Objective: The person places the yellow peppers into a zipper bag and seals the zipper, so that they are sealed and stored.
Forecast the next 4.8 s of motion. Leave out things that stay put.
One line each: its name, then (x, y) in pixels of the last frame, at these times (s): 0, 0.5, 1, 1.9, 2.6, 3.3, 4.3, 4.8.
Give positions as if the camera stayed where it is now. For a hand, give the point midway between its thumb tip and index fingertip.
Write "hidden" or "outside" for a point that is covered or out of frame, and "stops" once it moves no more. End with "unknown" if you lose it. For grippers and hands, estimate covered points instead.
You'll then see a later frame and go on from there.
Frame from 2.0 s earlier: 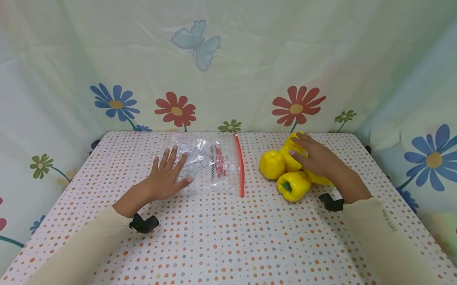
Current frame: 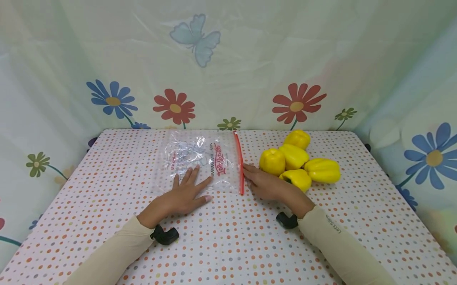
left hand: (221, 186) (222, 183) (225, 184) (226, 186) (224, 184) (230, 177) (224, 180) (235, 179)

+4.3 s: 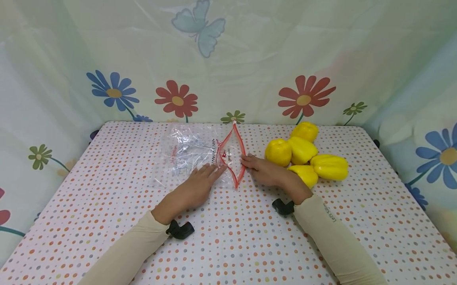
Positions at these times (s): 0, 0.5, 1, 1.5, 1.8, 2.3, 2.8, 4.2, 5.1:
left hand: (227, 176) (238, 175) (238, 173) (237, 174) (236, 173) (237, 173) (236, 174) stops

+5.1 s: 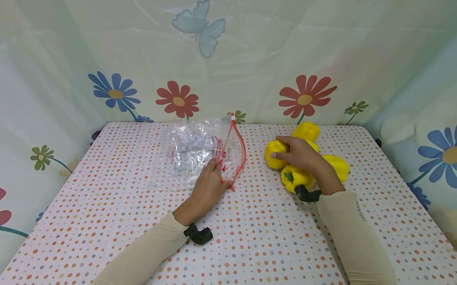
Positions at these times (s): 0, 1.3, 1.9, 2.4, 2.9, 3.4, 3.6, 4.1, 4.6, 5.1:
yellow bell pepper: (277, 154) (269, 143) (253, 143) (243, 144) (237, 144) (239, 145) (237, 145) (234, 146) (238, 148) (232, 148)
right hand: (283, 145) (283, 133) (269, 133) (259, 135) (254, 134) (257, 137) (256, 136) (252, 139) (264, 140) (260, 142)

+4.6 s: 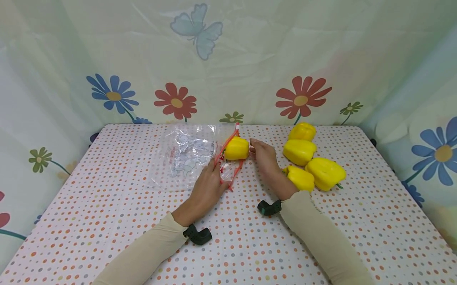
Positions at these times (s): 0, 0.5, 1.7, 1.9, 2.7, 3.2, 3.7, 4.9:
yellow bell pepper: (236, 149) (230, 148) (223, 147) (223, 147) (220, 146) (217, 145) stops
right hand: (262, 140) (258, 142) (253, 141) (253, 141) (248, 140) (245, 140) (245, 140) (278, 139)

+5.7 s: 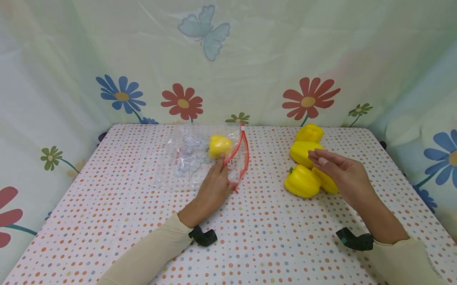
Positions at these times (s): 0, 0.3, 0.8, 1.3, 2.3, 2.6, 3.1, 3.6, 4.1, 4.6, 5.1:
yellow bell pepper: (302, 181) (302, 181) (302, 181) (302, 181) (301, 181) (300, 180) (294, 174) (280, 164) (270, 160) (258, 157) (250, 157)
right hand: (327, 155) (334, 160) (326, 166) (320, 170) (316, 170) (316, 172) (312, 165) (297, 156) (286, 152) (274, 150) (265, 150)

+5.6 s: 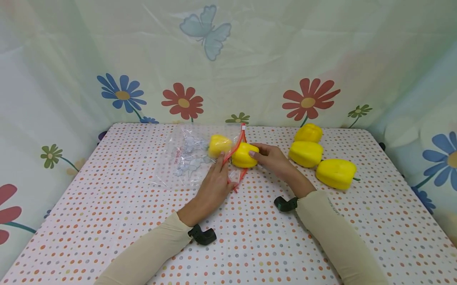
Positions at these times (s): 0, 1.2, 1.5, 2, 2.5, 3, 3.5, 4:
yellow bell pepper: (245, 155) (240, 150) (242, 151) (239, 149) (231, 146) (229, 144) (226, 143) (223, 143)
right hand: (259, 148) (262, 142) (273, 143) (268, 143) (262, 141) (259, 138) (257, 137) (258, 132)

